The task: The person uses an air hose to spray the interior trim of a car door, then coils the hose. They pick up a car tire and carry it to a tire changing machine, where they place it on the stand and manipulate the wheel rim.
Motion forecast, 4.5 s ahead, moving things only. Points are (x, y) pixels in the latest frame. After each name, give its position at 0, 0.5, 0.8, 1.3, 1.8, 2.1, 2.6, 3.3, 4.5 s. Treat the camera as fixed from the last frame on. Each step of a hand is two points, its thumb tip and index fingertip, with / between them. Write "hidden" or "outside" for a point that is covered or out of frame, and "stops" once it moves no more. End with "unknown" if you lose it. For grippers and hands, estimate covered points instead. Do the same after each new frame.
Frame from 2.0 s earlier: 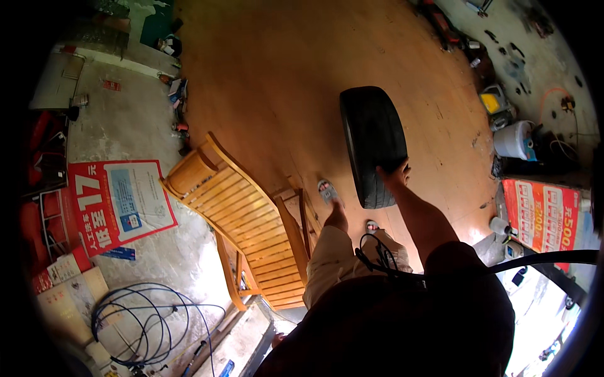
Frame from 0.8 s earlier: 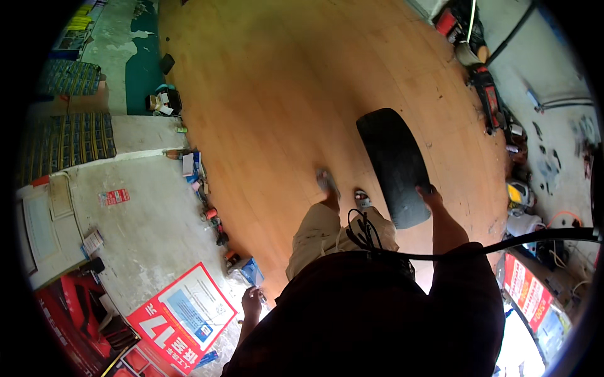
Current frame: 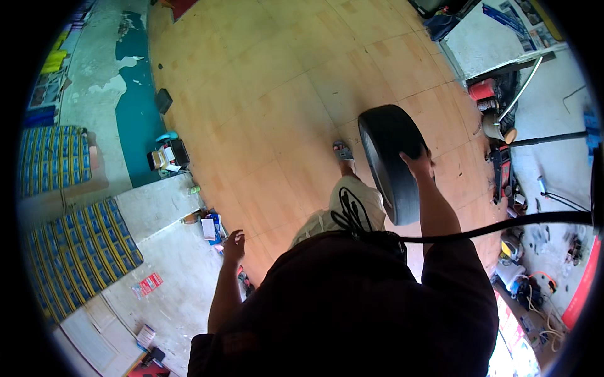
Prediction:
worn car tire on silver alloy rim: (393, 163) (364, 87) (356, 48) outside outside outside outside outside outside
left hand: (242, 239)/(241, 234) (231, 227)/(231, 225) (185, 129)/(188, 123) (178, 75)/(181, 76) (180, 25)/(181, 26) (170, 3)/(171, 4) outside outside outside
right hand: (400, 159)/(423, 146) (386, 76)/(405, 80) (376, 44)/(396, 50) outside outside outside outside outside outside

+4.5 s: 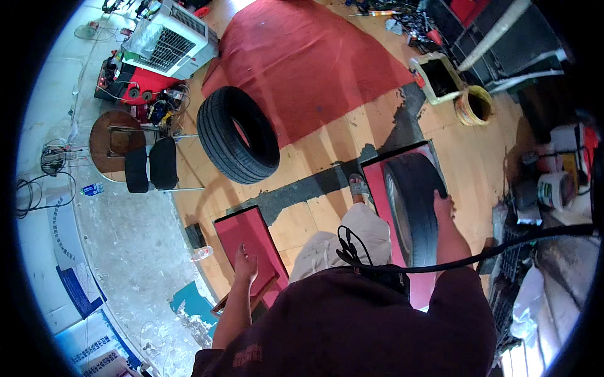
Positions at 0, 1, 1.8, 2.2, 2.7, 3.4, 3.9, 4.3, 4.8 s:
worn car tire on silver alloy rim: (415, 209) (376, 89) (303, 20) (296, 10) outside outside outside outside outside
new black tire with red label: (238, 135) (228, 102) (217, 50) (214, 31) (215, 21) (216, 22) (214, 9) stops
left hand: (253, 253)/(242, 242) (234, 102)/(213, 101) (208, 47)/(201, 49) (211, 30)/(206, 29) (211, 19)/(206, 18) (210, 15)/(206, 17) (215, 1)/(211, 5) outside outside
right hand: (440, 193)/(450, 198) (405, 61)/(418, 72) outside outside outside outside outside outside outside

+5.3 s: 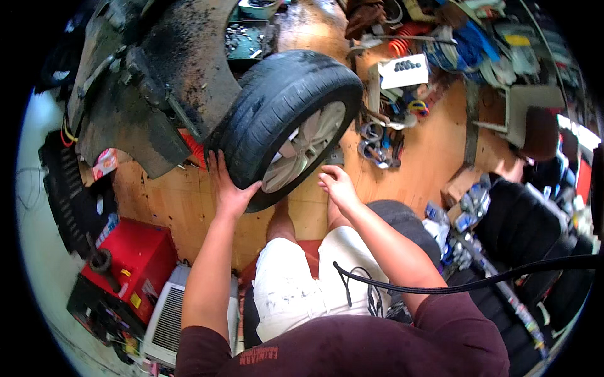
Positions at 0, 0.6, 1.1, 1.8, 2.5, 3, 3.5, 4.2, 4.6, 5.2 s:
small red-handled valve tool: hidden hidden hidden hidden hidden hidden hidden (119, 330) (119, 330) (117, 308)
left hand: (257, 180)/(219, 149) (275, 259)/(259, 254) (281, 324)/(281, 320) (311, 312)/(313, 310) (263, 305)/(262, 299) (306, 311)/(306, 306) (288, 308)/(290, 305) (282, 312)/(285, 309) (277, 333)/(277, 328) (280, 347)/(282, 342)
right hand: (319, 174)/(320, 167) (393, 142)/(394, 145) (415, 140)/(411, 138) (340, 222)/(340, 214) (230, 347)/(225, 333) unknown

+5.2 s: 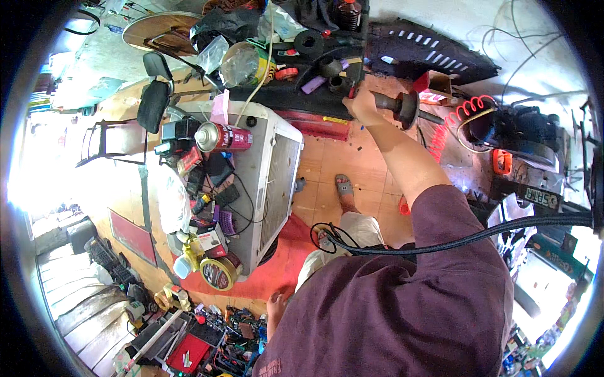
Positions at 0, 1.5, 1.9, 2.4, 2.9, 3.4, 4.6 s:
small red-handled valve tool: (353, 91) (389, 340) (353, 338) (313, 329) (305, 322) hidden hidden
dusty black rimless tire with stickers: hidden (339, 336) (339, 336) (326, 334) (329, 329) (367, 308) (367, 308)
left hand: (280, 293)/(279, 290) (381, 283)/(379, 275) (388, 294)/(388, 288) (402, 283)/(400, 279) (400, 298)/(398, 295) (400, 289)/(400, 287) (400, 290)/(405, 284)
right hand: (342, 98)/(357, 89) (390, 338)/(389, 338) (356, 337)/(356, 335) (323, 335)/(319, 330) (315, 320)/(312, 316) (399, 328)/(397, 328) (410, 266)/(407, 265)

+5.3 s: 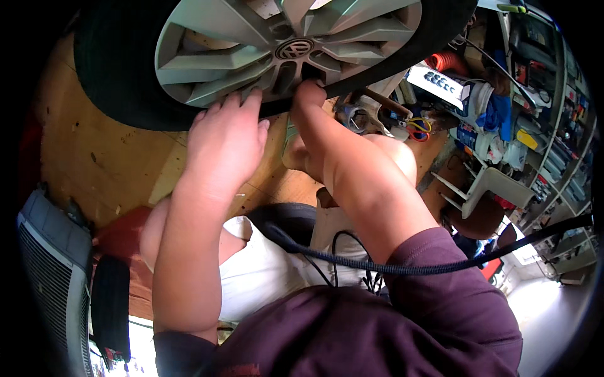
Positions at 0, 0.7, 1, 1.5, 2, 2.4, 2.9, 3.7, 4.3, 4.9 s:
small red-handled valve tool: hidden hidden hidden hidden hidden (340, 101) (307, 93) (304, 83) (317, 79) (304, 90)
dusty black rimless tire with stickers: (283, 226) (283, 226) (276, 252) (284, 245) (289, 245) stops
left hand: (260, 123)/(252, 93) (263, 169)/(255, 149) (271, 169)/(263, 150) (272, 170)/(265, 151) (268, 161)/(261, 136) (289, 170)/(283, 143) (280, 171)/(274, 140) (292, 184)/(287, 158) (302, 178)/(298, 151) (292, 174)/(285, 147)
right hand: (297, 90)/(300, 92) (331, 186)/(331, 190) (282, 159)/(281, 163) (273, 141)/(272, 143) (308, 167)/(308, 168) (339, 97)/(337, 101) (299, 73)/(298, 82) (307, 64)/(303, 69) (316, 58)/(309, 66) (305, 66)/(303, 74)

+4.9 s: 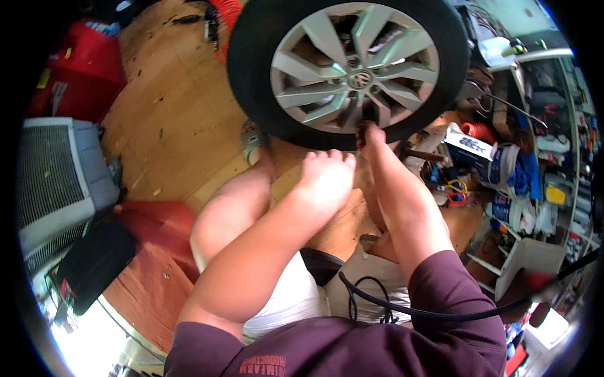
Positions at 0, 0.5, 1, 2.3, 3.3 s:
small red-handled valve tool: (361, 141) (359, 143) (364, 146) (353, 155) (364, 147)
left hand: (346, 182)/(344, 158) (343, 187)/(345, 163) (346, 187)/(348, 165) (340, 133)/(331, 131) (337, 140)/(330, 133)
right hand: (364, 121)/(361, 127) (365, 123)/(361, 127) (366, 123)/(360, 129) (344, 130)/(343, 138) (362, 127)/(360, 133)

